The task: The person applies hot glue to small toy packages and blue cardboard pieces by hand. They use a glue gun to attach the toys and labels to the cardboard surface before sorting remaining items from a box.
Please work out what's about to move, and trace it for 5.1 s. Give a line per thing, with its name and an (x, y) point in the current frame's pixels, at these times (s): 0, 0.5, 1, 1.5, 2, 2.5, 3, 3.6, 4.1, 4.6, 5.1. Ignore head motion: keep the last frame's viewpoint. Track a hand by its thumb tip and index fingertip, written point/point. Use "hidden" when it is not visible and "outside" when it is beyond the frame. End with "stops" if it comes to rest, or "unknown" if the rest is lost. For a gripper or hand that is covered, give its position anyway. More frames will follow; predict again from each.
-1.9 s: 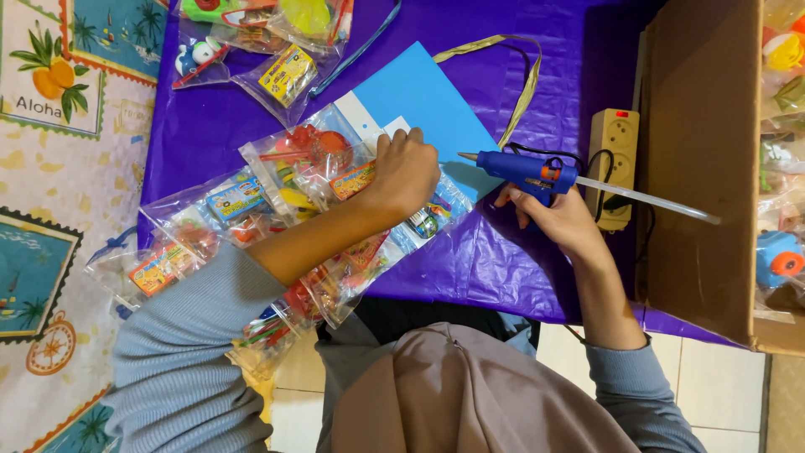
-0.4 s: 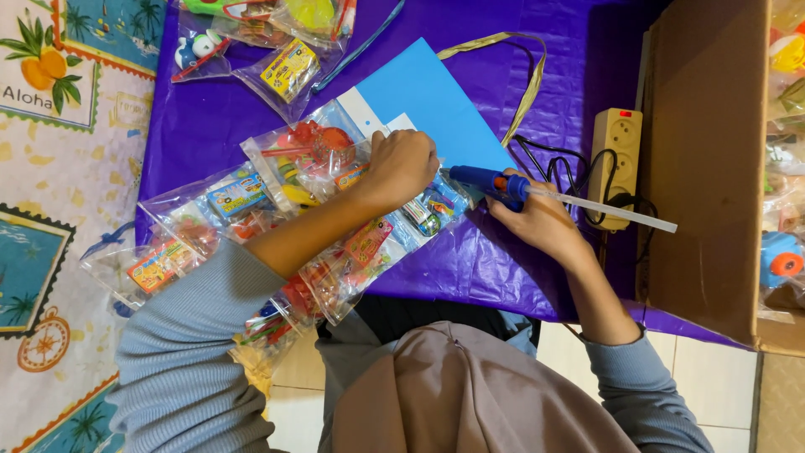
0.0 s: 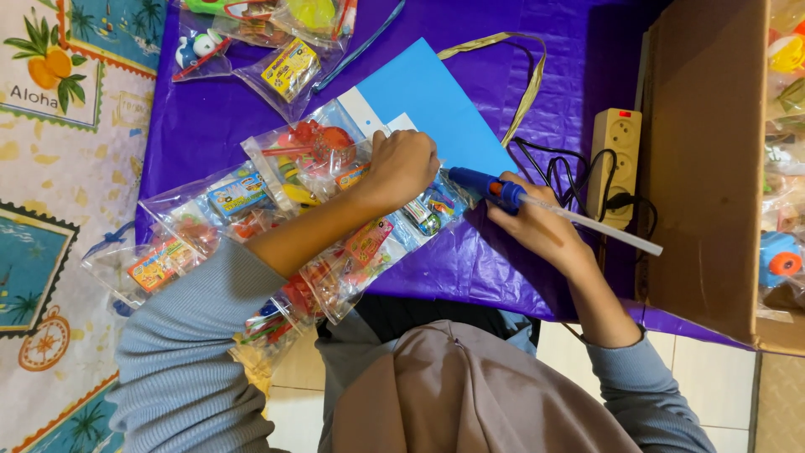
blue hot glue gun: (491, 189) (490, 190) (489, 189) (483, 178) (483, 162) (503, 171) (522, 170) (535, 167) stops
left hand: (429, 161)/(428, 166) (429, 162)/(428, 166) (429, 162)/(427, 169) (430, 161)/(426, 168) (432, 163)/(426, 175) (431, 178)/(425, 179) (432, 191)/(428, 185) (437, 189)/(430, 179) (432, 183)/(433, 168) (427, 162)/(426, 152) (428, 164)/(422, 166)
right hand: (486, 209)/(494, 198) (485, 209)/(497, 200) (484, 210)/(497, 201) (484, 203)/(498, 193) (482, 190)/(518, 195) (508, 199)/(524, 197) (515, 197)/(520, 201) (523, 192)/(530, 207) (516, 193)/(525, 207) (515, 190)/(531, 210) (514, 189)/(533, 212)

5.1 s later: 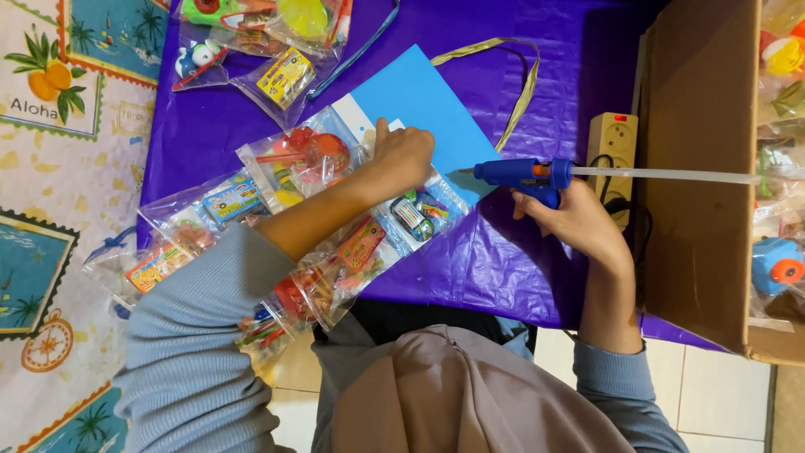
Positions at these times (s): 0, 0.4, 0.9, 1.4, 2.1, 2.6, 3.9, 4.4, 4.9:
blue hot glue gun: (527, 176) (524, 176) (522, 175) (519, 175) (515, 175) (515, 175) (508, 180) (505, 180) (495, 183)
left hand: (423, 170)/(417, 172) (420, 167)/(414, 170) (423, 168)/(416, 172) (409, 154)/(403, 159) (418, 166)/(411, 164) (422, 167)/(415, 164) (419, 183)/(428, 186) (415, 183)/(429, 186) (420, 176)/(418, 175)
right hand: (504, 195)/(523, 218) (506, 196)/(519, 211) (507, 197)/(516, 208) (504, 199)/(513, 211) (497, 197)/(513, 218) (495, 196)/(512, 219) (493, 202)/(503, 214) (489, 202)/(502, 219) (483, 210)/(485, 203)

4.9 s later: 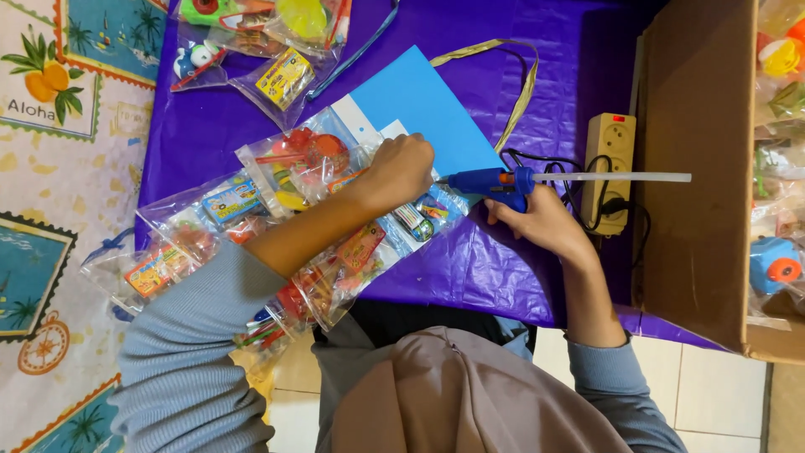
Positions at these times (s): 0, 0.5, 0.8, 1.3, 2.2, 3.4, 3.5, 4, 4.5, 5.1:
blue hot glue gun: (494, 184) (491, 184) (494, 184) (492, 187) (490, 194) (463, 124) (451, 114) (415, 113) (437, 102) (406, 129)
left hand: (419, 176)/(417, 175) (420, 175)/(418, 176) (421, 174)/(418, 176) (421, 176)/(419, 177) (426, 182)/(425, 186) (423, 211)/(411, 194) (423, 214)/(413, 195) (423, 222)/(413, 197) stops
right hand: (482, 210)/(484, 203) (483, 211)/(486, 204) (486, 210)/(489, 198) (484, 211)/(485, 205) (485, 216)/(495, 197) (450, 158)/(451, 124) (440, 151)/(441, 115) (413, 154)/(408, 125) (421, 132)/(424, 141) (417, 161)/(411, 130)

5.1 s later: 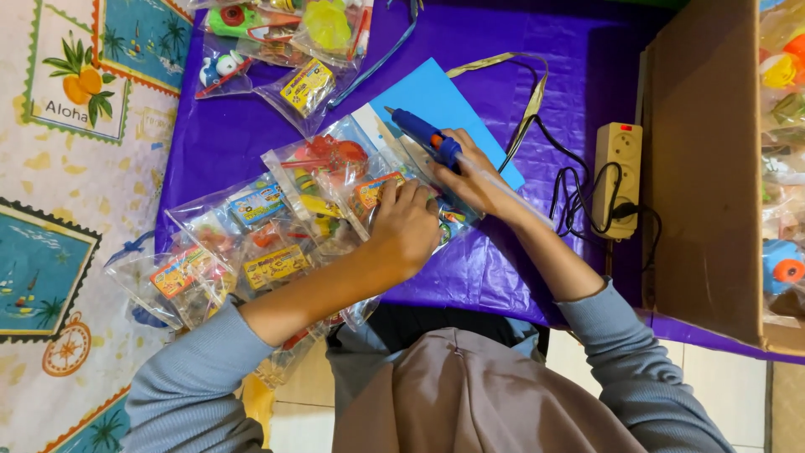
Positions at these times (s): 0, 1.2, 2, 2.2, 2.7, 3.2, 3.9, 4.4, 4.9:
blue hot glue gun: (425, 137) (491, 183) (506, 198) (511, 214) (505, 206) (527, 214) stops
left hand: (439, 229)/(431, 202) (461, 231)/(461, 213) (459, 242)/(469, 218) (461, 252)/(469, 228) (470, 280)/(479, 241) (406, 265)/(392, 232) (450, 318)/(437, 283) (460, 329)/(454, 286) (442, 305)/(443, 258)
right hand: (436, 168)/(430, 138) (500, 202)/(502, 169) (550, 216)/(523, 187) (555, 222)/(528, 199) (556, 229)/(526, 194) (486, 260)/(461, 229) (472, 265)/(456, 227) (467, 261)/(443, 223) (489, 261)/(468, 222)

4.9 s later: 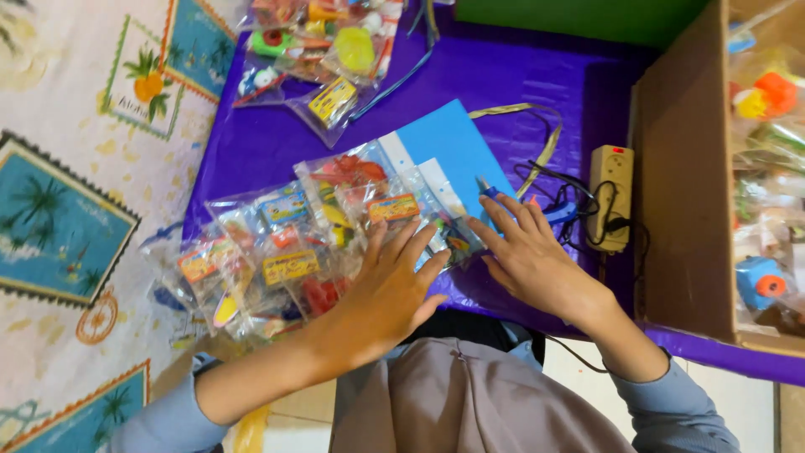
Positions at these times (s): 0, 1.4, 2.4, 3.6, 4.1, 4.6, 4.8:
bagged orange toy camera: (776, 94) (776, 94) hidden (769, 208) (656, 168) (528, 128) (500, 130)
left hand: (443, 294)/(446, 249) (681, 226)/(766, 180) (637, 233)/(716, 190) (699, 228)/(725, 181) (674, 179)/(675, 145) (532, 128)/(525, 87) (472, 108)/(463, 67)
right hand: (489, 261)/(470, 223) (710, 267)/(708, 252) (778, 135)/(783, 116) outside/(798, 145) (705, 139)/(698, 140) (561, 147)/(560, 128) (538, 126)/(528, 118)

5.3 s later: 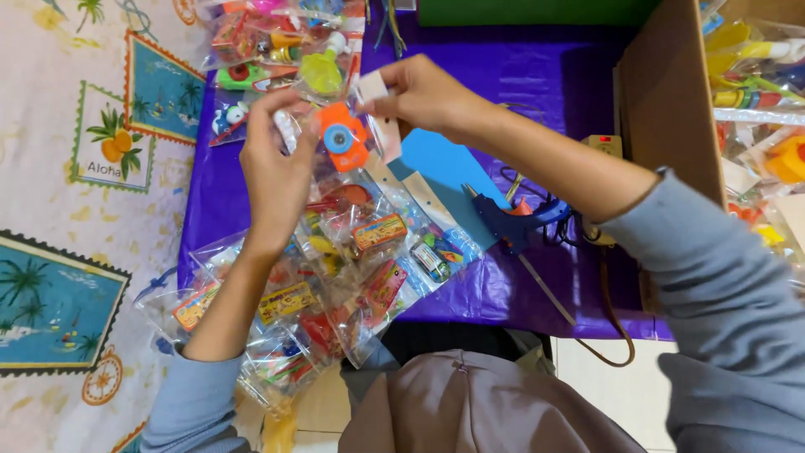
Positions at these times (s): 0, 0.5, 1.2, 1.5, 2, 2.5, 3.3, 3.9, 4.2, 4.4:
blue hot glue gun: (509, 220) (509, 220) (497, 224) (492, 216) (441, 156) (430, 154) (429, 158) (431, 161) (428, 159) (425, 157)
bagged orange toy camera: (342, 136) (383, 189) (367, 179) (361, 183) (357, 194) (369, 191) stops
left hand: (314, 122)/(297, 98) (382, 149)/(384, 136) (372, 142)/(366, 128) (365, 148)/(358, 138) (358, 156)/(354, 151) (373, 152)/(367, 147) (375, 159)/(367, 153) stops
right hand: (360, 110)/(355, 109) (398, 149)/(386, 154) (542, 245)/(516, 210) (527, 225)/(507, 200) (445, 168)/(444, 147) (437, 161)/(440, 150) (438, 162)/(439, 153) (445, 168)/(441, 155) (443, 165)/(435, 150) (440, 162)/(433, 150)

